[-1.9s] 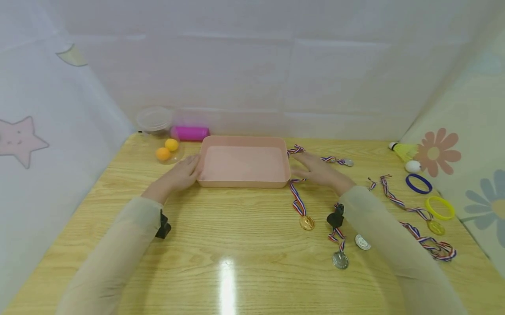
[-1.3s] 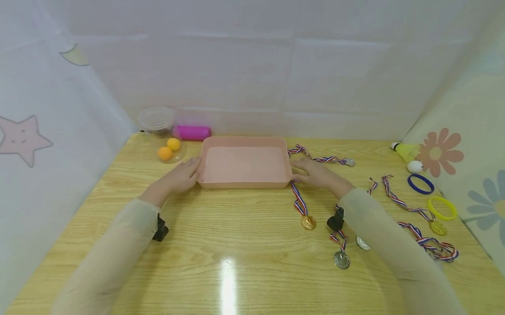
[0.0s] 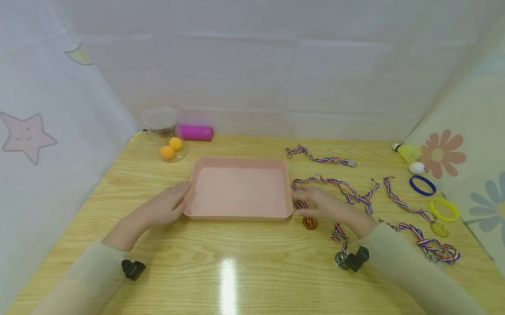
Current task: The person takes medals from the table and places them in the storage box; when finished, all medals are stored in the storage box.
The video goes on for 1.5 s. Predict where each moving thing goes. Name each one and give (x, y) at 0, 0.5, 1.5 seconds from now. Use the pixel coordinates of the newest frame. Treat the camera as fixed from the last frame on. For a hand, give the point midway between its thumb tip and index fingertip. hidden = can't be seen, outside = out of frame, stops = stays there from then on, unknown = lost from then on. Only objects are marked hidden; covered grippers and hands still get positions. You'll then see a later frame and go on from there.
right hand: (285, 202) (288, 208) (313, 167)

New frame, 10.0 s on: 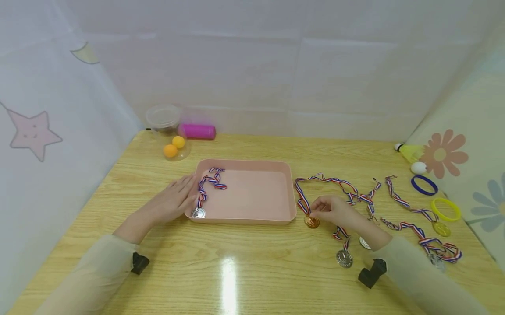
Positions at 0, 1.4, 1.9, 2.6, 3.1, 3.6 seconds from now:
bronze medal with striped ribbon: (312, 221) (312, 213) (317, 209) (326, 181) (335, 162) (331, 137)
right hand: (304, 213) (308, 210) (309, 201) (325, 177) (334, 155) (331, 132)

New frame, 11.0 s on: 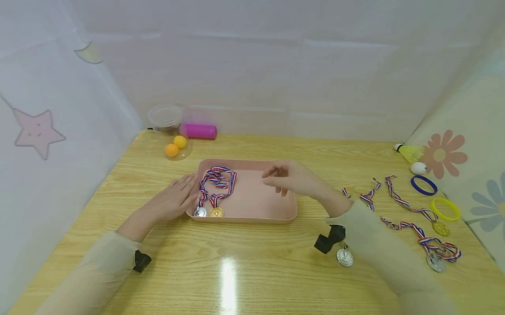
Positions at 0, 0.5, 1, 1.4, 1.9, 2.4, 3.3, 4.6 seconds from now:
silver medal with striped ribbon: (345, 257) (345, 257) (345, 257) (345, 257) (345, 253) (334, 233) (329, 197) (248, 209)

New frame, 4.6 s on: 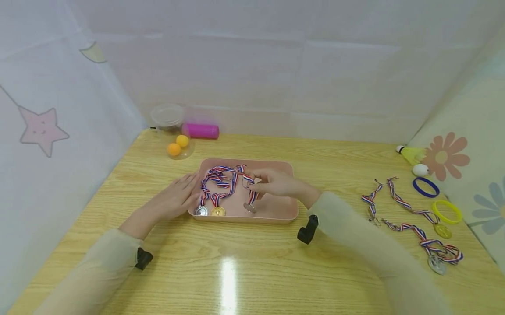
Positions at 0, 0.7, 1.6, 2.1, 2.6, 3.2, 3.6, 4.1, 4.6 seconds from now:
silver medal with striped ribbon: (249, 208) (242, 212) (237, 212) stops
right hand: (246, 188) (231, 196) (225, 192) (226, 192) (233, 185) (264, 172) (317, 176) (364, 202) (363, 220)

